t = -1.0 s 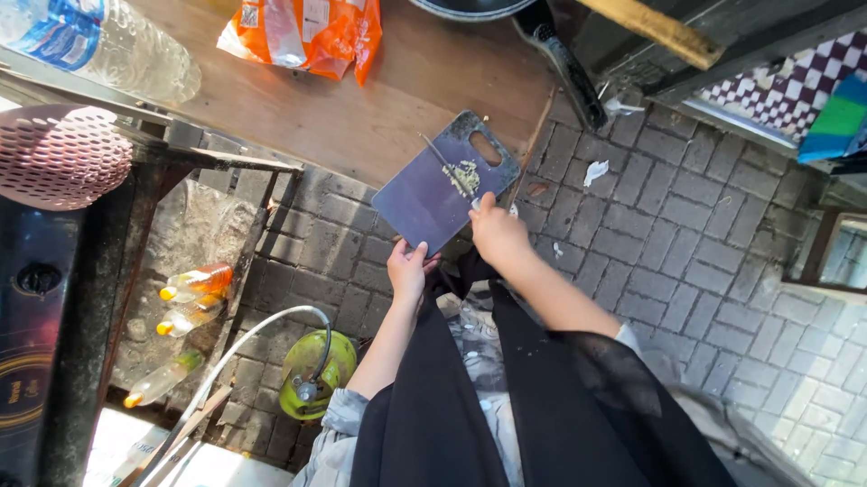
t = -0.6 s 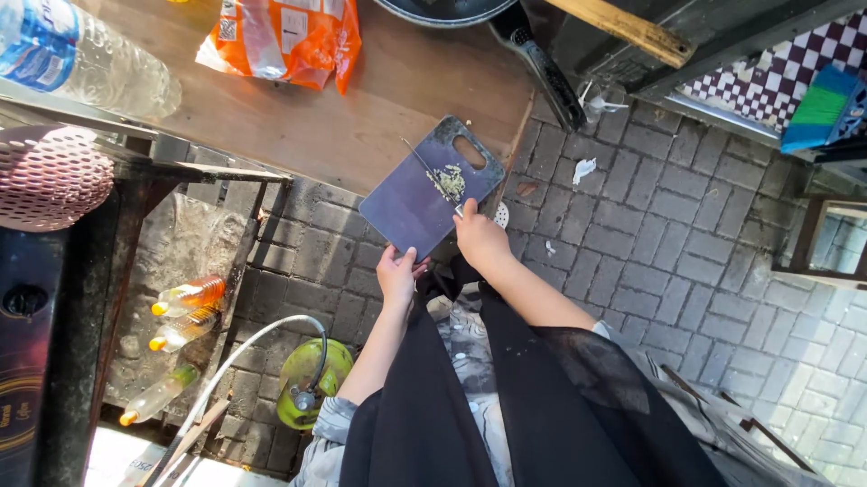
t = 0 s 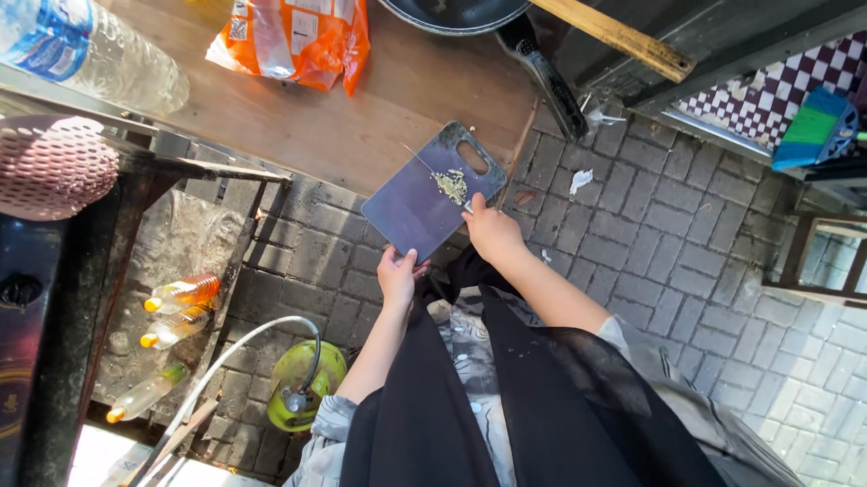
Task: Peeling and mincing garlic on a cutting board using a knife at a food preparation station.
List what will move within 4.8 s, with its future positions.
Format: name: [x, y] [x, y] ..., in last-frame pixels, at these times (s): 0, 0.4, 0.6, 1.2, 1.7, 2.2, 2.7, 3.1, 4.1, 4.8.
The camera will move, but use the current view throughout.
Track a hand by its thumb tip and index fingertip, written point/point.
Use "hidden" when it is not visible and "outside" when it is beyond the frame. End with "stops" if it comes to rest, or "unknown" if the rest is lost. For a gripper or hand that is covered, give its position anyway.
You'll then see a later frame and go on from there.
kitchen knife: [442, 183] [452, 177] [451, 173] [455, 159] [458, 174] [458, 164] [456, 169] [451, 180] [445, 183] [457, 176]
right hand: [467, 214]/[483, 197] [478, 207]/[491, 190] [479, 203]/[491, 188] [479, 193]/[493, 181] [474, 210]/[492, 201] [471, 206]/[491, 197] [468, 216]/[488, 201] [462, 223]/[483, 206] [459, 222]/[479, 206] [471, 218]/[491, 208]

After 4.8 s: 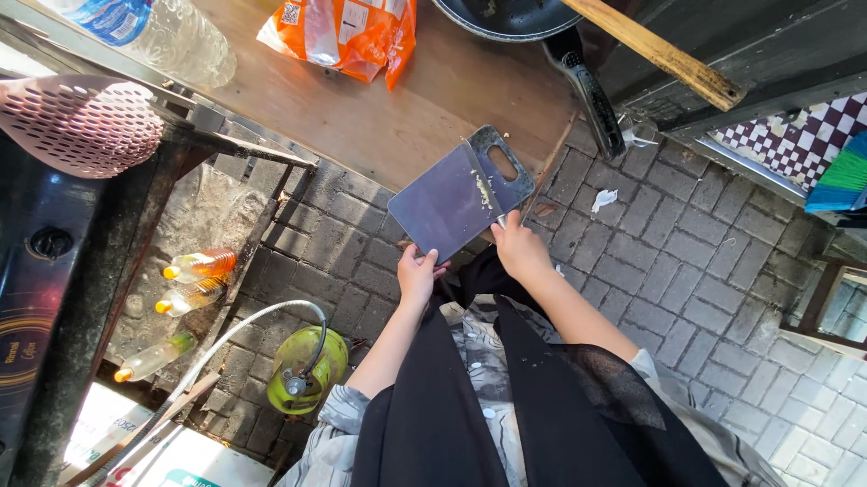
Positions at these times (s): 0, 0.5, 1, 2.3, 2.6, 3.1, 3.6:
kitchen knife: [485, 185] [496, 172] [483, 188] [517, 204] [516, 188] [554, 257] [537, 222]
left hand: [434, 251]/[427, 244] [434, 252]/[428, 244] [434, 253]/[428, 245] [433, 253]/[431, 246] [431, 252]/[430, 246] [433, 254]/[431, 247] [452, 261]/[446, 255]
right hand: [494, 229]/[515, 221] [515, 212]/[533, 196] [500, 227]/[519, 214] [531, 253]/[546, 248] [530, 216]/[523, 224] [573, 287]/[569, 292] [536, 268]/[551, 242]

